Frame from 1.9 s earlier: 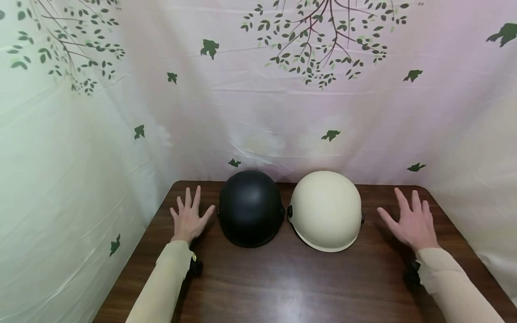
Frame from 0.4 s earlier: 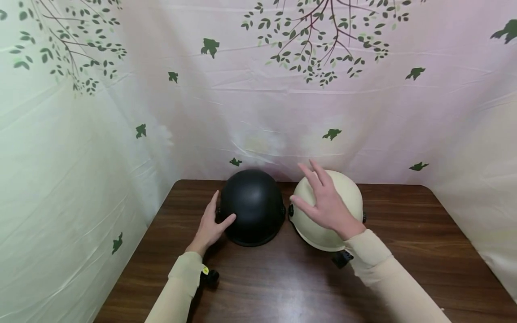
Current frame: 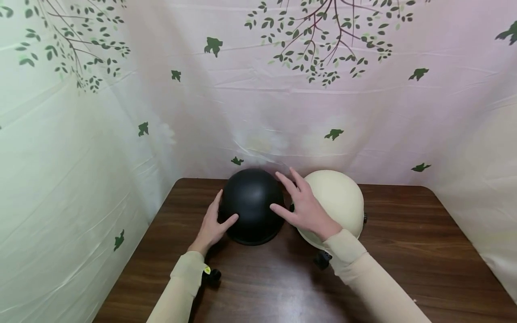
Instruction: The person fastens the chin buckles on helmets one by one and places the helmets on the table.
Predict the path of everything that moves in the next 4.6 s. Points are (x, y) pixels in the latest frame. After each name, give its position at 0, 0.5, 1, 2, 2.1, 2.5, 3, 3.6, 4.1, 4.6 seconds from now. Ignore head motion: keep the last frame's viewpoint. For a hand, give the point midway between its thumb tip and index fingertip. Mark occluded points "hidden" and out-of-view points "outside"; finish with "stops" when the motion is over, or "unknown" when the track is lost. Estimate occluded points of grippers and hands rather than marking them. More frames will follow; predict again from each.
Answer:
left hand: (232, 203) (233, 207) (235, 209) (235, 207) (235, 207) (234, 206) (233, 203) (234, 199) (237, 196) (238, 194)
right hand: (278, 191) (265, 202) (263, 206) (265, 207) (265, 207) (264, 208) (263, 209) (266, 208) (269, 208) (271, 208)

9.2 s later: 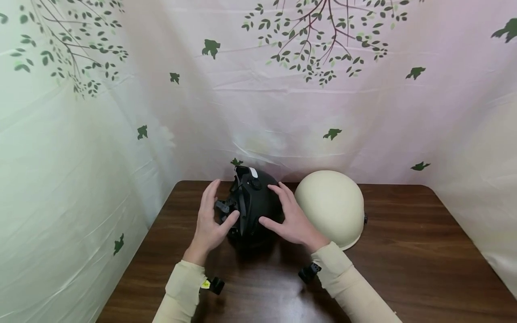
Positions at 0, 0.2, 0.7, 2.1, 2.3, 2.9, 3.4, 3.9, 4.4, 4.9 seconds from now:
left hand: (231, 197) (228, 197) (224, 198) (209, 202) (210, 203) (213, 203) (212, 204) (210, 200) (210, 197) (210, 195)
right hand: (268, 202) (269, 202) (274, 200) (282, 203) (282, 205) (283, 203) (280, 184) (243, 171) (227, 172) (223, 171)

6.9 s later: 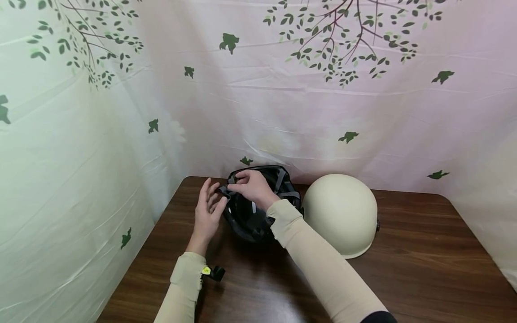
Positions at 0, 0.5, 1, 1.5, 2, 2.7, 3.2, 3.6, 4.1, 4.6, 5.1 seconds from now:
left hand: (220, 188) (221, 186) (226, 182) (231, 179) (238, 181) (251, 187) (258, 193) (256, 192) (257, 195) stops
right hand: (234, 181) (239, 183) (251, 183) (265, 187) (275, 190) (283, 194) (290, 194) (286, 189) (281, 192) (280, 200) (280, 197)

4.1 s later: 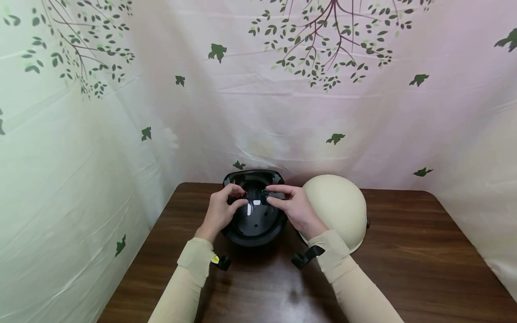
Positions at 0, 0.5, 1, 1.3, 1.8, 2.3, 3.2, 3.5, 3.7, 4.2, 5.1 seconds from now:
right hand: (271, 193) (271, 201) (270, 198) (271, 199) (273, 198) (275, 194) (268, 195) (264, 194) (264, 192) (265, 189) (263, 185)

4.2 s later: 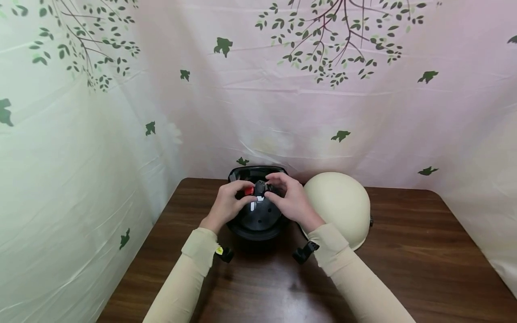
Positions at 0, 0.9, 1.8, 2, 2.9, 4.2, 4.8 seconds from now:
right hand: (270, 186) (267, 181) (263, 187) (261, 189) (266, 191) (264, 193) (264, 195)

